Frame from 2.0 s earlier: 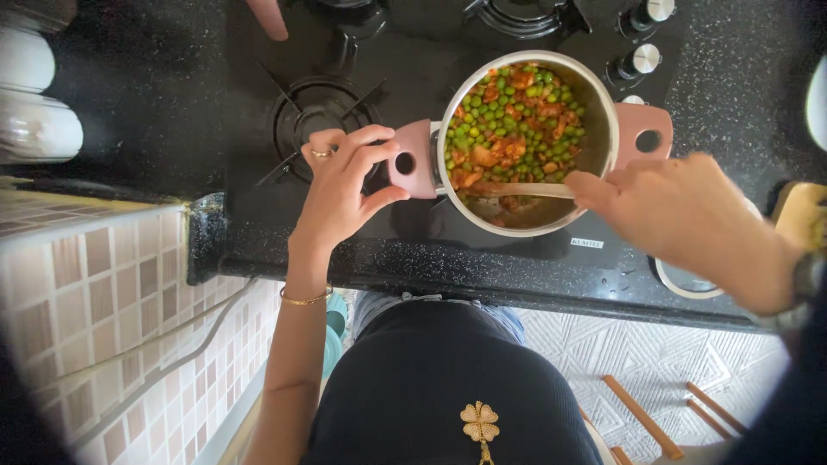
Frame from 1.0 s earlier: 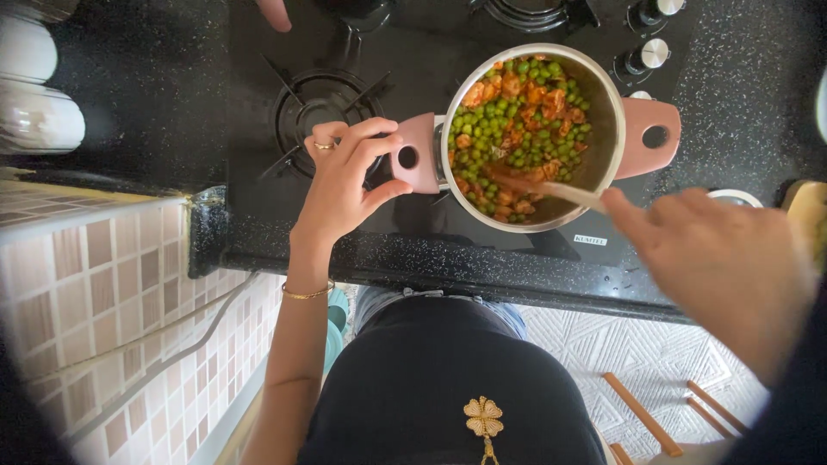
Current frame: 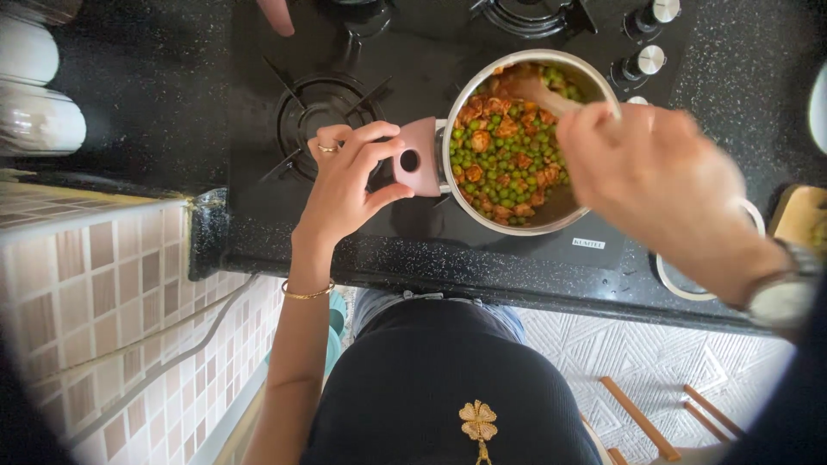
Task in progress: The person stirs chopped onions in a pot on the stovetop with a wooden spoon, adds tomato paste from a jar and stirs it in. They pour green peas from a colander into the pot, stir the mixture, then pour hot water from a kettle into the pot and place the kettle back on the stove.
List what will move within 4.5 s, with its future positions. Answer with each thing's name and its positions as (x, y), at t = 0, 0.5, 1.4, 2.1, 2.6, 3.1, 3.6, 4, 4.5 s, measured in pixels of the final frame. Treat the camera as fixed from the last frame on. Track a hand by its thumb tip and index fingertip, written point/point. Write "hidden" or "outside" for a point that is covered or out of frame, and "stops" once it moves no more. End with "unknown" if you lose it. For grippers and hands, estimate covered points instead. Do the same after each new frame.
wooden spoon: (556, 103) (609, 168) (579, 149) (565, 196) (579, 154) (579, 184) (566, 145) (597, 151) (569, 183)
right hand: (624, 142)/(606, 108) (719, 232)/(676, 162) (648, 193)/(653, 173) (604, 251)/(607, 234) (638, 196)/(626, 175) (663, 239)/(637, 203) (648, 193)/(617, 167) (670, 200)/(653, 173) (616, 249)/(616, 218)

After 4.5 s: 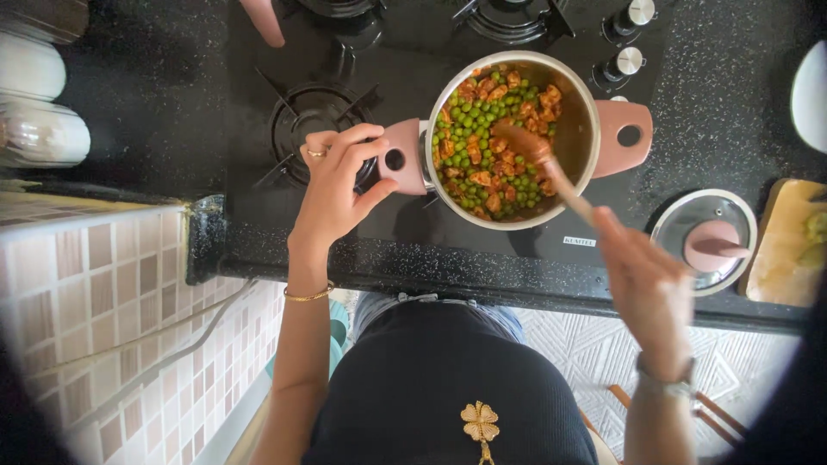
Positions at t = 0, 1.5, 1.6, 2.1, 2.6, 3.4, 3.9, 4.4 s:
wooden spoon: (558, 180) (565, 204) (581, 213) (659, 224) (641, 244) stops
open steel kettle with pink handle: (264, 21) (264, 21) (264, 21) (264, 21) (264, 21) outside outside (273, 119)
steel teapot with glass lid: hidden outside outside outside outside outside outside (743, 16)
left hand: (398, 186)/(383, 151) (394, 186)/(386, 141) (382, 168)/(374, 121) (213, 37)/(194, 9) outside/(264, 7) outside/(264, 34) (180, 43)/(202, 98) (109, 236)/(148, 292)
right hand: (609, 242)/(607, 211) (588, 263)/(603, 243) (596, 274)/(621, 255) (640, 270)/(660, 263) (606, 243)/(610, 223) outside outside/(713, 7) (822, 167)/(816, 169)

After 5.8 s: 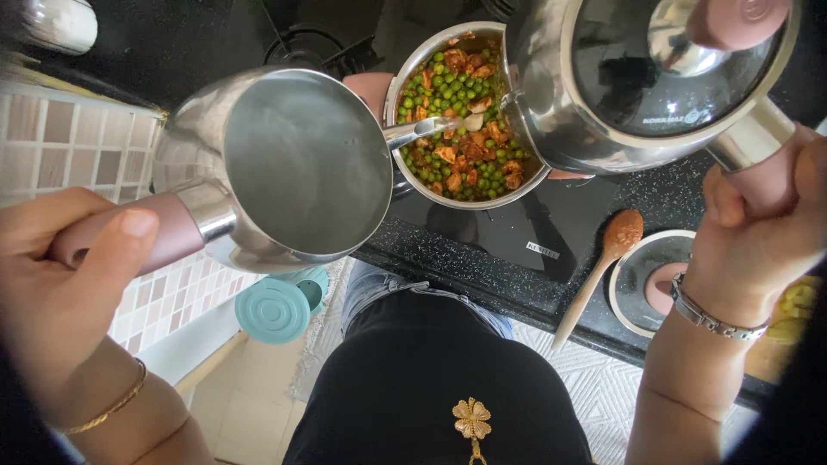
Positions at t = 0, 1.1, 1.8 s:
open steel kettle with pink handle: (282, 171) (261, 171) (266, 167)
left hand: (140, 225)/(136, 243) (111, 226)/(112, 239) (107, 217)/(98, 219)
right hand: (819, 161)/(755, 181) (817, 166)/(768, 196) outside/(751, 148)

